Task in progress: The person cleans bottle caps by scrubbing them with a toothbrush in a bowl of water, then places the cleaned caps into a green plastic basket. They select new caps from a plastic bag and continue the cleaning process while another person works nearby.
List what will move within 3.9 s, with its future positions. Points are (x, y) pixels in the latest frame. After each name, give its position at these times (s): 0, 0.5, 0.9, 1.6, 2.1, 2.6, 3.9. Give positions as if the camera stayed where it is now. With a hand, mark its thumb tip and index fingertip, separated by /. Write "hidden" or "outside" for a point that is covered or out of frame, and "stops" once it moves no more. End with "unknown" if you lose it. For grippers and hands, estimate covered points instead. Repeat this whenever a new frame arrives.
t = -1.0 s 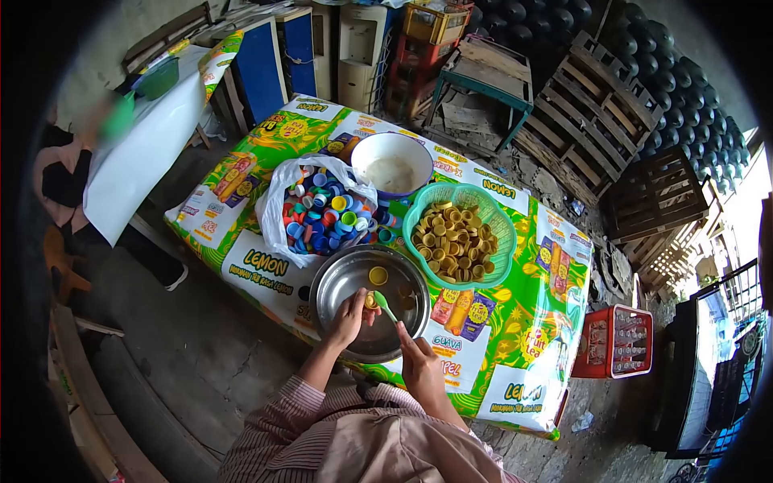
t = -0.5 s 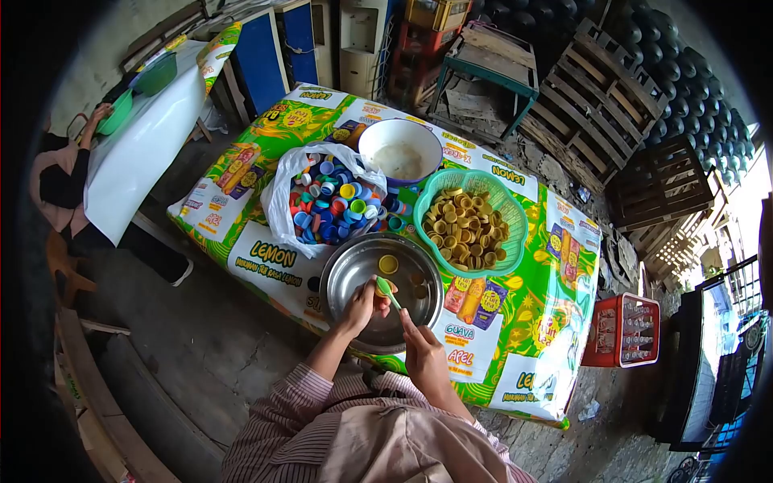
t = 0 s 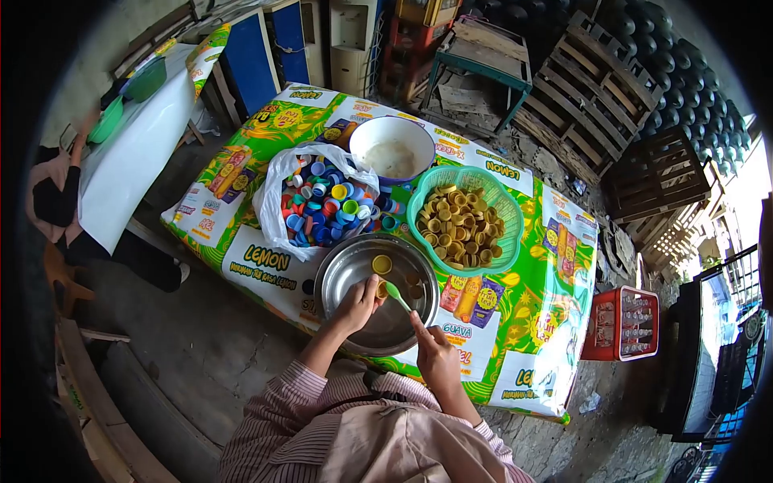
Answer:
green toothbrush: (401, 302) (398, 299) (403, 305) (420, 299) (428, 297) (415, 304) (456, 310)
gold bottle cap: (380, 290) (380, 285) (383, 294) (369, 277) (372, 279) (371, 275) hidden
left hand: (375, 275)/(385, 296) (377, 276)/(383, 284) (376, 283)/(383, 290) (369, 286)/(373, 269) (372, 290)/(378, 267) (370, 284)/(374, 253) (415, 297)/(420, 283)
right hand: (422, 340)/(414, 314) (419, 340)/(412, 314) (420, 340)/(415, 320) (437, 338)/(431, 312) (444, 342)/(442, 314) (435, 343)/(429, 318) (461, 348)/(466, 325)

